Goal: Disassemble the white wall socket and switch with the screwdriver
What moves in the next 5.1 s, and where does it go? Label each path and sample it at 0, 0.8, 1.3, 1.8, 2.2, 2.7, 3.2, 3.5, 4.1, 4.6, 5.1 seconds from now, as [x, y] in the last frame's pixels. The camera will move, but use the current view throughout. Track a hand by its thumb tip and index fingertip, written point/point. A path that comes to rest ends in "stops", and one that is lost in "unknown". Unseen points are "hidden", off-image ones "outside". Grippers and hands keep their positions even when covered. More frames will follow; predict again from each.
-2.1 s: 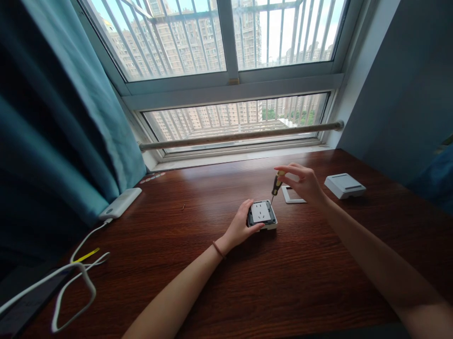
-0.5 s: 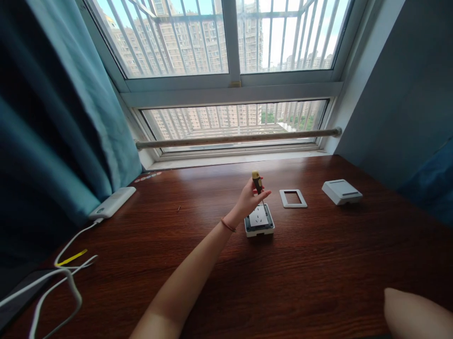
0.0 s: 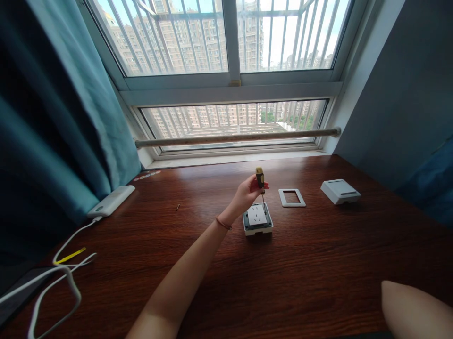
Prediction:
left hand: [267, 190]/[265, 182] [270, 196]/[265, 184] [266, 195]/[262, 183] [265, 195]/[263, 181] [266, 195]/[260, 184] [272, 200]/[266, 187] [270, 198]/[263, 180] [269, 195]/[264, 185] [271, 197]/[265, 184] [270, 199]/[266, 180] [271, 202]/[266, 180]

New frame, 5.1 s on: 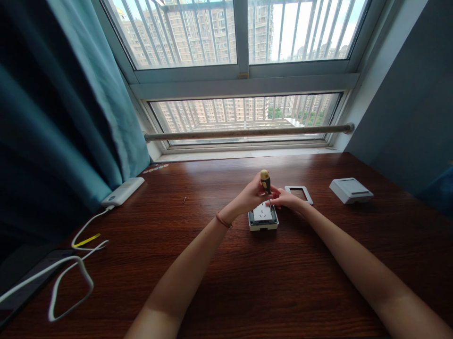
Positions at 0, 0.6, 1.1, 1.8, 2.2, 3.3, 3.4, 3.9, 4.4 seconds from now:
yellow and black screwdriver: [267, 186] [265, 187] [232, 195] [240, 212] [240, 212] [239, 215] [240, 214] [188, 192] [181, 196]
small dark screw: hidden hidden hidden [272, 208] [271, 207] [259, 215] [259, 214] hidden hidden
left hand: [278, 198]/[273, 175] [279, 198]/[271, 176] [244, 191]/[243, 190] [255, 214]/[251, 205] [255, 214]/[251, 205] [259, 219]/[254, 224] [260, 221]/[255, 224] [194, 199]/[194, 201] [185, 203]/[183, 204]
right hand: [266, 205]/[267, 205] [266, 205]/[268, 205] [272, 202]/[271, 203] [272, 211]/[271, 210] [271, 208]/[272, 210] [257, 211]/[259, 214] [258, 210]/[259, 213] [278, 198]/[276, 196] [281, 196]/[279, 196]

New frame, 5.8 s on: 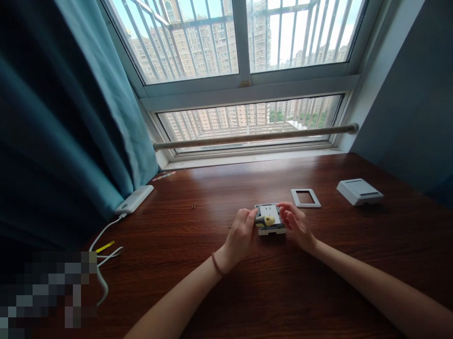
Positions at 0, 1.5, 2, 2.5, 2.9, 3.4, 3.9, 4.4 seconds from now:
yellow and black screwdriver: [262, 219] [329, 198] stops
right hand: [288, 211]/[277, 208] [329, 202]/[330, 200] [327, 202]/[330, 201] [304, 208]/[303, 200] [283, 233]/[280, 208] [285, 228]/[279, 209] [286, 226]/[279, 209] [286, 224]/[280, 211]

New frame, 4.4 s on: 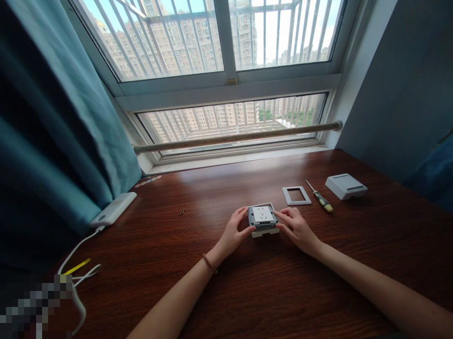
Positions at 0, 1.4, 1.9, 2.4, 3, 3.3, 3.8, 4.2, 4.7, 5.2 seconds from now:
grey and white socket module: [263, 215] [263, 216] [271, 223] [274, 223] [304, 218] [306, 219] stops
white socket back box: [265, 230] [265, 230] [258, 225] [256, 224] [264, 220] [263, 220] [263, 220] [264, 219] [256, 223] [255, 214]
left hand: [254, 227]/[251, 207] [254, 232]/[249, 207] [262, 246]/[256, 213] [265, 246]/[257, 212] [263, 240]/[251, 208] [260, 239]/[250, 207] [259, 236]/[245, 205] [260, 236]/[245, 205] [261, 239]/[244, 209] [260, 231]/[236, 208]
right hand: [279, 224]/[273, 211] [282, 228]/[274, 220] [283, 223]/[282, 211] [286, 218]/[283, 212] [314, 214]/[313, 208] [316, 216]/[314, 210] [316, 214]/[314, 212] [318, 220]/[314, 214] [256, 236]/[257, 234] [267, 224]/[264, 223]

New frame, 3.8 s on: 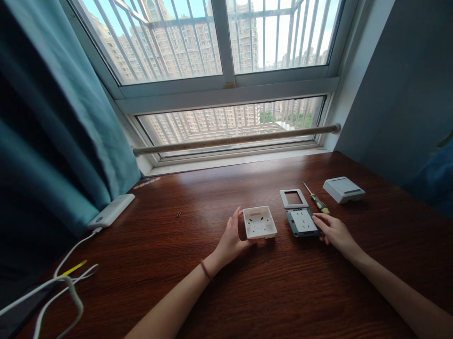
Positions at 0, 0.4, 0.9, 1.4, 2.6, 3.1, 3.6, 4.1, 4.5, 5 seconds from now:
white socket back box: [259, 223] [259, 222] [250, 227] [249, 217] [159, 207] [162, 210] [165, 208] [160, 211] stops
small dark screw: [178, 215] [178, 215] [178, 215] [178, 215] [178, 215] [178, 215] [185, 213] [193, 212] [198, 211] [207, 208]
small dark screw: [180, 214] [180, 214] [180, 214] [180, 214] [180, 214] [180, 214] [187, 213] [194, 212] [200, 211] [209, 208]
left hand: [255, 240]/[241, 208] [255, 240]/[240, 209] [256, 243]/[238, 213] [255, 235]/[232, 211] [164, 213]/[141, 204] [169, 213]/[144, 205] [175, 210]/[157, 201] [184, 213]/[178, 219] [198, 213]/[196, 215] [208, 208]/[204, 211]
right hand: [312, 218]/[311, 216] [314, 224]/[310, 217] [250, 241]/[251, 238] [261, 228]/[259, 226] [258, 235]/[256, 238] stops

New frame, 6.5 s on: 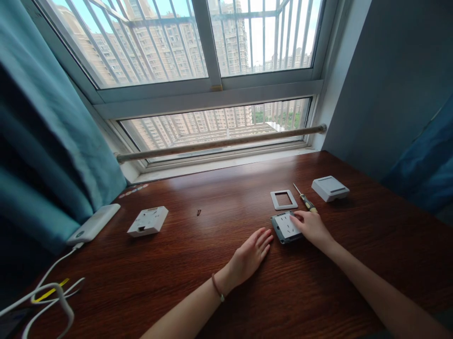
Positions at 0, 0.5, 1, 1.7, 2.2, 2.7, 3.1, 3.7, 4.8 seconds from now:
grey and white socket module: [287, 227] [259, 230] [255, 233] stops
white square faceplate frame: [284, 200] [284, 200] [284, 200] [284, 205] [270, 212] [262, 223] [257, 222] [253, 228] [256, 230]
left hand: [256, 237]/[267, 229] [243, 227]/[248, 225] [244, 229]/[245, 227] [240, 224]/[234, 218] [259, 241]/[244, 211] [260, 247]/[247, 213] [254, 240]/[242, 213] unknown
right hand: [291, 216]/[290, 217] [272, 235]/[266, 217] [271, 233]/[264, 219] [287, 212]/[281, 211] [281, 227]/[271, 224] [275, 241]/[262, 238] [275, 231]/[271, 216] [278, 228]/[269, 217] [277, 227]/[269, 219]

